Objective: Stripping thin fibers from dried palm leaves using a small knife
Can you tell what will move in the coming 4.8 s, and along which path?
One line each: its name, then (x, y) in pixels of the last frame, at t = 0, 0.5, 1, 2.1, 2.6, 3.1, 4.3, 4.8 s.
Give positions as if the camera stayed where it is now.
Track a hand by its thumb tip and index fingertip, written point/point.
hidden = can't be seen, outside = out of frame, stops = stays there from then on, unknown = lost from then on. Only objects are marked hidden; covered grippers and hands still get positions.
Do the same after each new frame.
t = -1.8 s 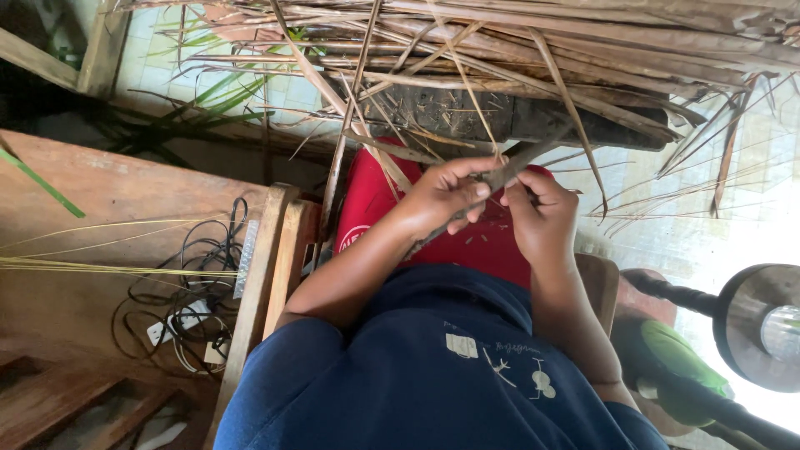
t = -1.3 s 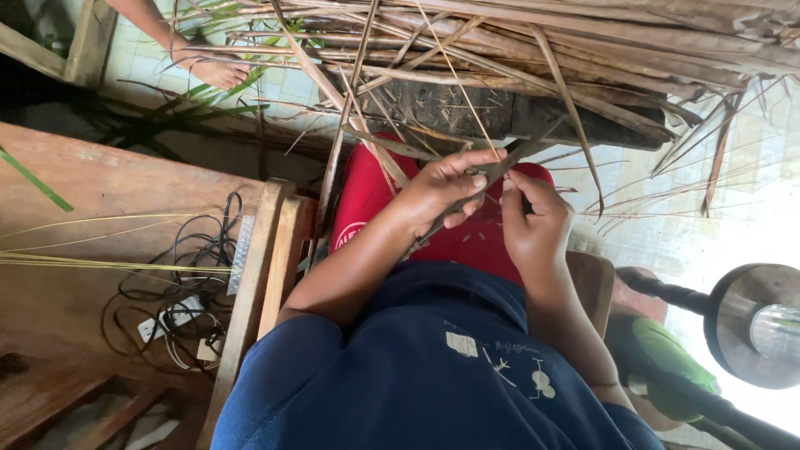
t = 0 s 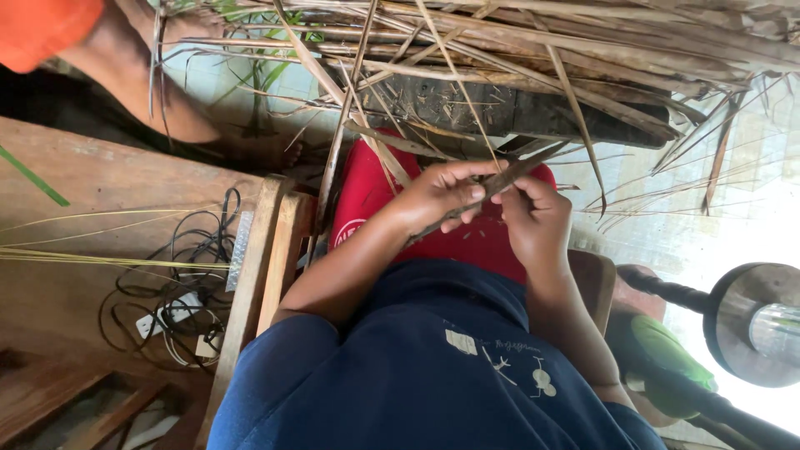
small pointed knife: (490, 188) (479, 174) (449, 153) (500, 200) (501, 215) (508, 188) (486, 197) (499, 192)
thin palm leaf rib: (461, 87) (466, 86) (444, 97) (482, 95) (479, 104) (492, 97) (492, 92) (467, 92)
left hand: (481, 191)/(501, 160) (476, 179)/(495, 150) (446, 151)/(461, 122) (494, 199)/(516, 174) (486, 216)/(515, 193) (492, 194)/(508, 165) (486, 185)/(502, 157) (493, 196)/(511, 167)
right hand: (509, 185)/(502, 178) (504, 185)/(500, 177) (518, 208)/(510, 200) (516, 190)/(507, 187) (518, 209)/(513, 205) (515, 192)/(507, 191) (510, 196)/(504, 184) (515, 190)/(510, 189)

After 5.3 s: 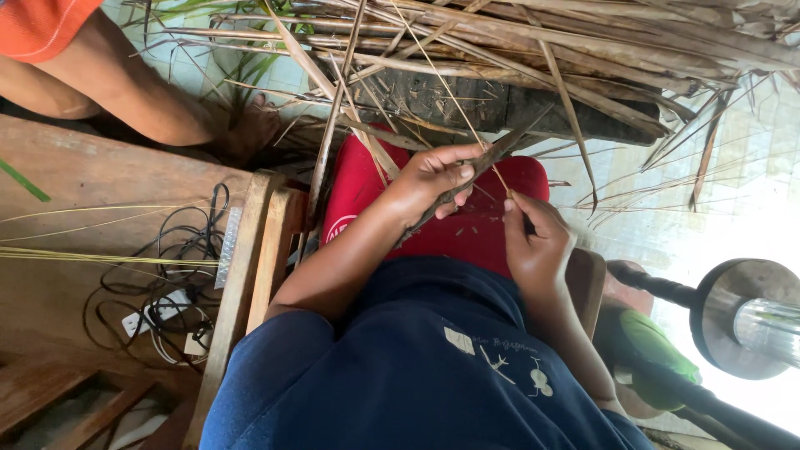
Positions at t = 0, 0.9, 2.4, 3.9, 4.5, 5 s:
small pointed knife: (475, 170) (499, 212) (508, 221) (508, 208) (502, 210) (500, 194)
thin palm leaf rib: (451, 96) (483, 105) (523, 106) (502, 112) (477, 108) (477, 103)
left hand: (470, 173)/(486, 148) (493, 210)/(518, 187) (493, 222)/(521, 180) (492, 212)/(511, 181) (490, 217)/(513, 191) (490, 200)/(502, 172)
right hand: (512, 200)/(512, 193) (515, 220)/(514, 212) (542, 210)/(542, 204) (517, 211)/(509, 213) (512, 209)/(508, 216) (515, 204)/(510, 200)

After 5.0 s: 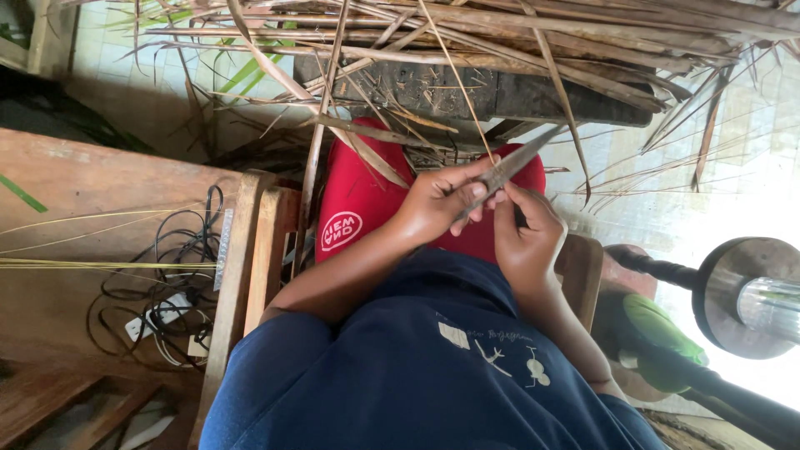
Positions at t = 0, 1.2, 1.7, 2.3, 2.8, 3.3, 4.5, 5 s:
small pointed knife: (491, 183) (485, 195) (489, 208) (486, 187) (494, 208) (493, 201) (489, 197) (474, 182)
thin palm leaf rib: (462, 90) (445, 88) (438, 83) (450, 78) (456, 96) (479, 96) (454, 83) (428, 81)
left hand: (481, 190)/(493, 160) (477, 200)/(498, 173) (482, 211)/(507, 179) (476, 190)/(490, 157) (481, 213)/(507, 187) (479, 200)/(499, 166) (479, 197)/(499, 171) (464, 184)/(486, 155)
right hand: (506, 192)/(502, 188) (499, 198)/(496, 200) (504, 194)/(495, 203) (503, 199)/(494, 202) (497, 196)/(493, 213) (508, 198)/(503, 210) (506, 192)/(495, 194) (507, 198)/(505, 191)

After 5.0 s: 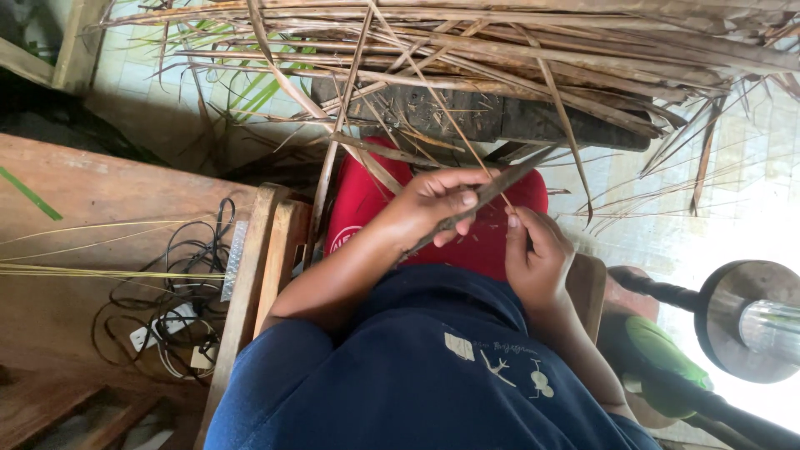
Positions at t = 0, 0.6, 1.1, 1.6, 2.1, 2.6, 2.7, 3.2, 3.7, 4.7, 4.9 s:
small pointed knife: (482, 198) (354, 137) (372, 157) (509, 213) (507, 213) (501, 209) (500, 208) (473, 170) (427, 143) (509, 212) (518, 211)
thin palm leaf rib: (441, 104) (427, 125) (483, 109) (471, 92) (431, 97) (419, 90) (428, 94) (426, 101) (411, 109) (518, 98) (490, 102)
left hand: (473, 199)/(495, 173) (354, 127)/(355, 99) (374, 147)/(379, 118) (495, 219)/(515, 197) (495, 218)/(515, 194) (490, 210)/(508, 189) (490, 217)/(508, 193) (463, 179)/(474, 154) (422, 151)/(429, 123) (497, 223)/(514, 162) (506, 220)/(529, 180)
right hand: (514, 213)/(512, 207) (606, 237)/(598, 230) (610, 220)/(605, 209) (509, 208)/(502, 217) (515, 208)/(509, 212) (512, 207)/(508, 204) (513, 209)/(509, 204) (533, 223)/(532, 216) (615, 213)/(598, 209) (542, 197)/(541, 189) (531, 201)/(526, 199)

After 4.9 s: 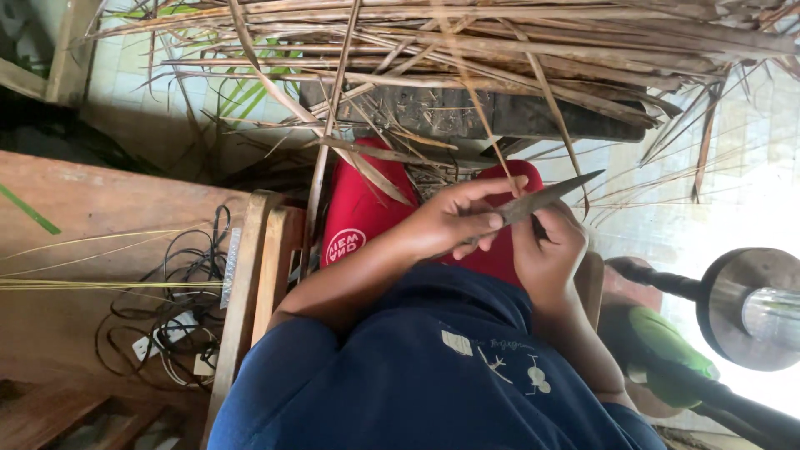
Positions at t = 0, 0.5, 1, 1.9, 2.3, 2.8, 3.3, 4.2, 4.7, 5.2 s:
small pointed knife: (510, 212) (476, 175) (462, 178) (485, 199) (473, 178) (438, 144) (448, 180) (497, 208) (493, 196) (487, 201)
thin palm leaf rib: (476, 103) (445, 102) (414, 94) (436, 94) (432, 97) (417, 106) (507, 102) (441, 102) (464, 96) (437, 103)
left hand: (498, 221)/(520, 181) (473, 194)/(489, 161) (453, 189)/(467, 149) (476, 203)/(492, 174) (464, 181)/(480, 155) (429, 148)/(438, 124) (451, 181)/(460, 143) (491, 211)/(506, 181) (481, 201)/(495, 170) (479, 202)/(494, 172)
right hand: (523, 201)/(517, 200) (510, 201)/(508, 195) (506, 206)/(499, 194) (493, 206)/(492, 202) (497, 205)/(495, 195) (511, 223)/(509, 213) (517, 196)/(516, 187) (517, 189)/(510, 193) (512, 191)/(506, 196) (498, 190)/(498, 188)

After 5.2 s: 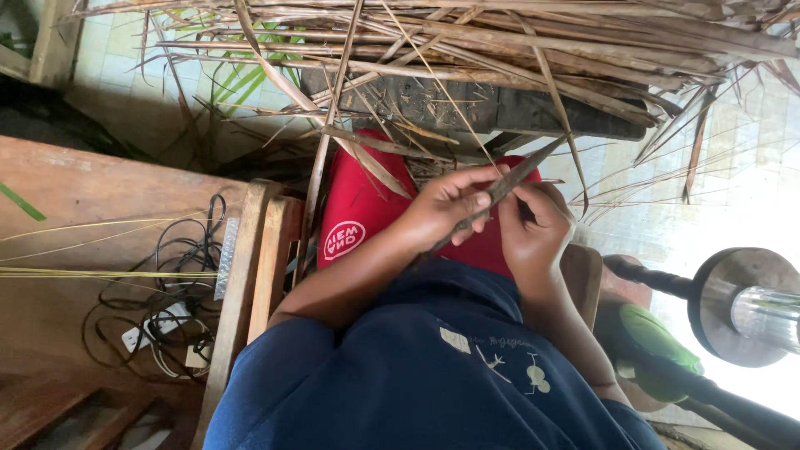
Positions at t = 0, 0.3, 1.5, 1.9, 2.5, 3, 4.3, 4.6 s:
thin palm leaf rib: (446, 93) (454, 90) (462, 98) (470, 100) (472, 94) (475, 95) (465, 95) (468, 92)
right hand: (506, 184)/(506, 182) (505, 190)/(510, 185) (504, 187)/(494, 203) (512, 193)/(504, 204) (508, 190)/(499, 184) (498, 195)/(493, 185) (491, 204)/(497, 203) (496, 199)/(499, 200)

